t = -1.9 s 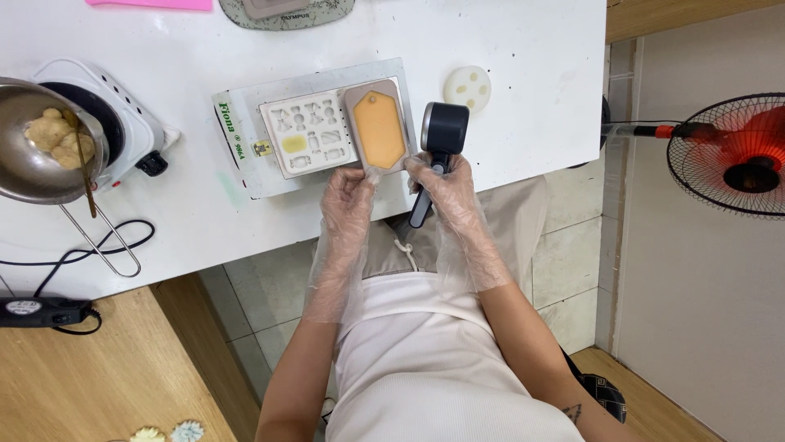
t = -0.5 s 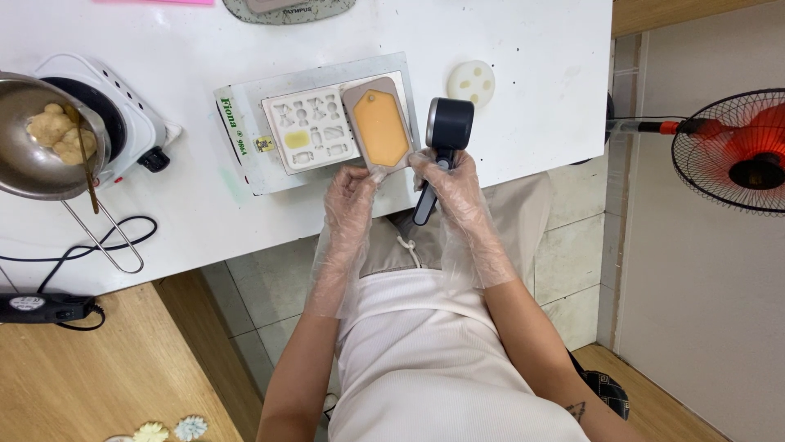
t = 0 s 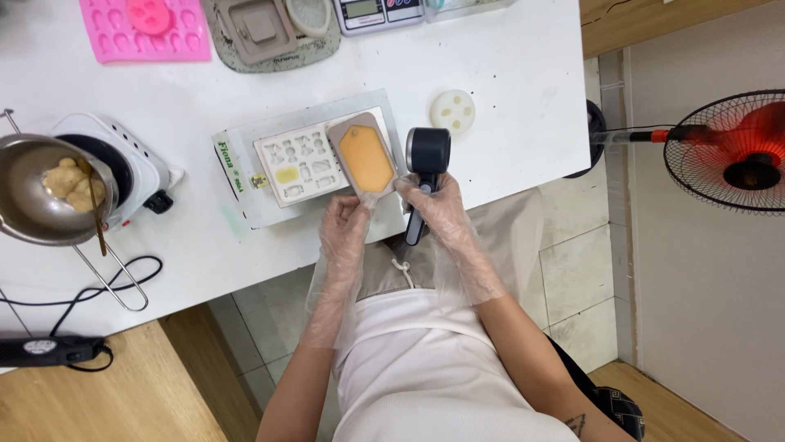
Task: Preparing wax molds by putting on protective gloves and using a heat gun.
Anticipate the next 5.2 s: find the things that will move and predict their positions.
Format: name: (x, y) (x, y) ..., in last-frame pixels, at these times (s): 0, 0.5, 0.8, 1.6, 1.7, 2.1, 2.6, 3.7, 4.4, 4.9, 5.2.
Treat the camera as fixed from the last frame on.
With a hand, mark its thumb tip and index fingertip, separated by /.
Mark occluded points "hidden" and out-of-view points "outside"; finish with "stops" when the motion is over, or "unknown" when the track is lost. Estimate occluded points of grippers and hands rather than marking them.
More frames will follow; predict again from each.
black handheld mini fan: (426, 169) (430, 174) (434, 177) (460, 167) (460, 169) (448, 160) (420, 134) (407, 118) (404, 125) (407, 132) (414, 132)
grey silicone mold with orange wax: (364, 157) (379, 163) (380, 174) (363, 168) (365, 167) (362, 163) (349, 183) (319, 136) (341, 167) (355, 184) (364, 176)
left hand: (369, 203)/(364, 205) (361, 198)/(359, 203) (365, 200)/(356, 197) (359, 188)/(344, 180) (358, 186)/(344, 176) (357, 181)/(349, 173) (362, 193)/(351, 183) (353, 192)/(351, 183) (349, 197)/(344, 183) (347, 216)/(343, 204) (328, 236)/(324, 222)
right hand: (400, 183)/(409, 182) (406, 186)/(409, 181) (409, 188)/(414, 184) (430, 181)/(436, 170) (429, 181)/(435, 171) (420, 175)/(426, 158) (389, 151)/(396, 132) (378, 134)/(387, 120) (379, 145)/(385, 122) (381, 153)/(385, 131) (394, 151)/(402, 131)

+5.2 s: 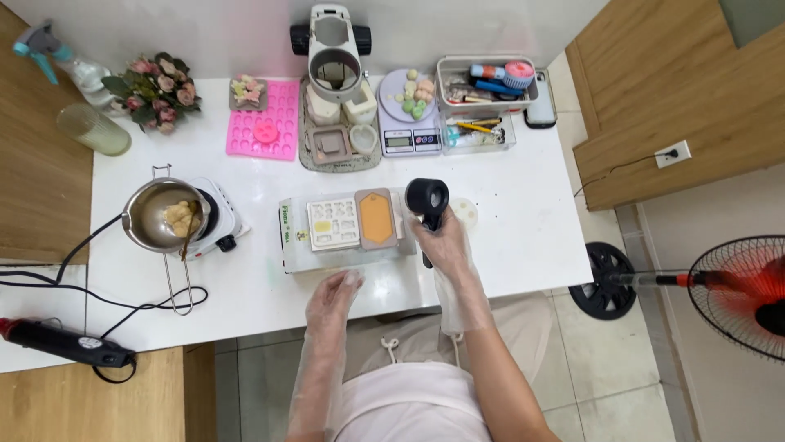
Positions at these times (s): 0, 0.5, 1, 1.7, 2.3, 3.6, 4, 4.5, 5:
black handheld mini fan: (428, 210) (418, 237) (413, 228) (416, 227) (408, 195) (405, 196) (399, 210) (402, 227) (410, 186)
left hand: (352, 280)/(351, 274) (348, 147)/(335, 137) (356, 135)/(344, 124) (364, 117)/(341, 106) (401, 81)/(383, 62) (367, 189)/(333, 138) (368, 246)/(359, 211) (402, 249)/(395, 201) (378, 234)/(355, 179)
right hand: (412, 221)/(420, 209) (391, 239)/(381, 228) (391, 246)/(391, 238) (389, 230)/(392, 232) (385, 205)/(392, 204) (404, 219)/(403, 201) (415, 224)/(407, 201) (418, 248)/(406, 221) (412, 226)/(414, 210)

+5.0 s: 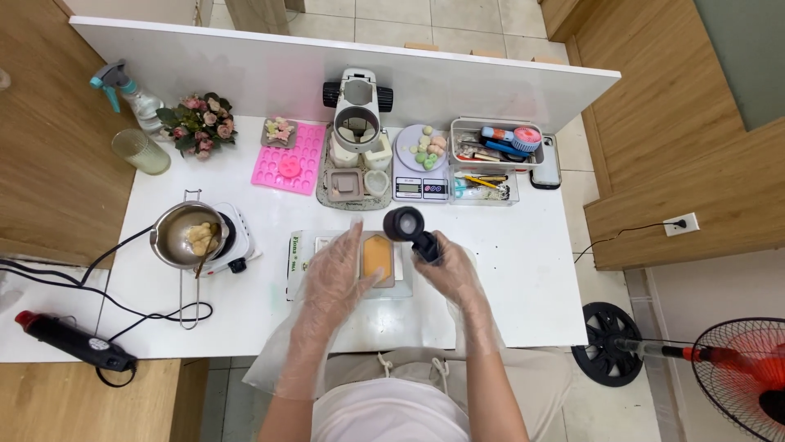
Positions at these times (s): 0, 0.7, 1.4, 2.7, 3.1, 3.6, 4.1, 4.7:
black handheld mini fan: (412, 232) (399, 261) (402, 243) (382, 234) (358, 233) (406, 234) (395, 275) (420, 277)
left hand: (377, 275)/(361, 222) (345, 295)/(331, 257) (347, 302)/(295, 253) (354, 315)/(338, 264) (352, 314)/(337, 263) (348, 306)/(330, 263) (374, 310)/(366, 269) (400, 310)/(382, 262)
right hand: (411, 270)/(414, 255) (422, 267)/(420, 250) (409, 265)/(419, 254) (371, 262)/(384, 262) (352, 262)/(367, 256) (392, 261)/(407, 265) (397, 293)/(413, 284) (411, 296)/(426, 294)

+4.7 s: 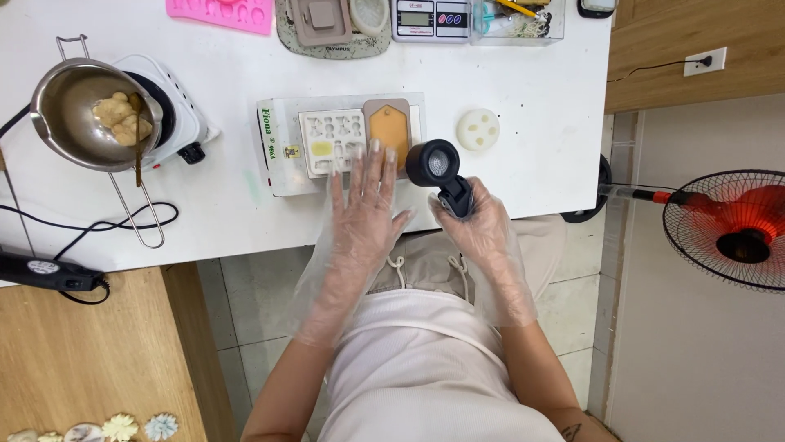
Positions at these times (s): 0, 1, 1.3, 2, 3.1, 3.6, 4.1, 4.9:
black handheld mini fan: (442, 176) (458, 165) (461, 163) (458, 164) (451, 169) (453, 167) (459, 174) (464, 183)
left hand: (412, 210)/(388, 154) (434, 180)/(400, 118) (434, 179)/(398, 120) (423, 199)/(396, 144) (403, 164)/(396, 117) (409, 187)/(401, 116) (413, 192)/(396, 137) (423, 198)/(402, 129)
right hand: (432, 201)/(448, 196) (441, 193)/(460, 186) (444, 191)/(462, 185) (444, 193)/(461, 185) (444, 197)/(457, 189) (446, 197)/(460, 187) (449, 199)/(463, 188) (452, 201)/(473, 191)

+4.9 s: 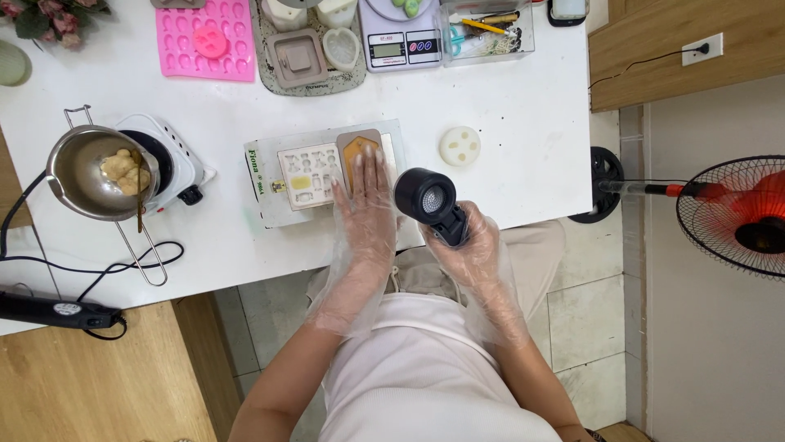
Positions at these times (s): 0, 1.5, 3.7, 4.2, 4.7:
black handheld mini fan: (433, 206) (493, 183) (589, 169) (580, 175) (570, 180)
left hand: (406, 220)/(377, 157) (373, 209)/(412, 193) unknown
right hand: (423, 225)/(442, 213) (454, 205)/(467, 203) (531, 190)/(551, 190) (523, 194)/(542, 195) (519, 196)/(535, 194)

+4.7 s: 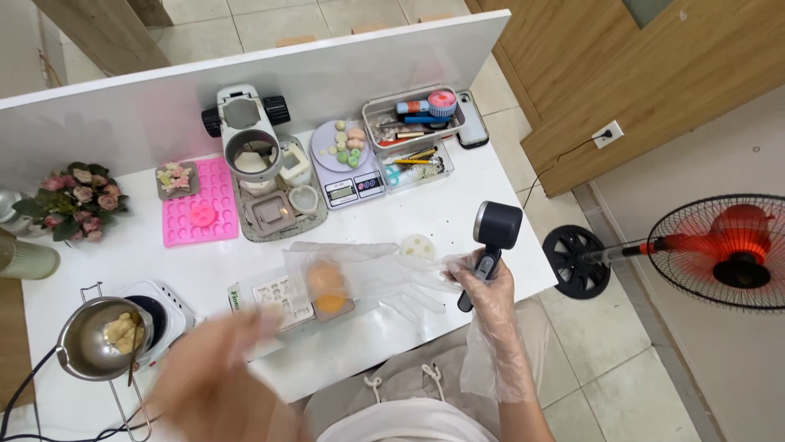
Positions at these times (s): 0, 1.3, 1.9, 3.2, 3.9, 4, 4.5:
black handheld mini fan: (492, 244) (458, 224) outside (321, 3) (400, 260) (405, 267) (422, 254)
left hand: (317, 301)/(269, 266) (278, 304)/(284, 299) (239, 330)/(242, 304) (262, 294)/(273, 253) (291, 289)/(304, 252) (290, 282)/(307, 246) (294, 281)/(308, 243)
right hand: (456, 267)/(470, 263) (435, 254)/(444, 246) outside (309, 2)/(321, 27) (386, 286)/(389, 285) (391, 292)/(392, 291) (394, 277)/(399, 276)

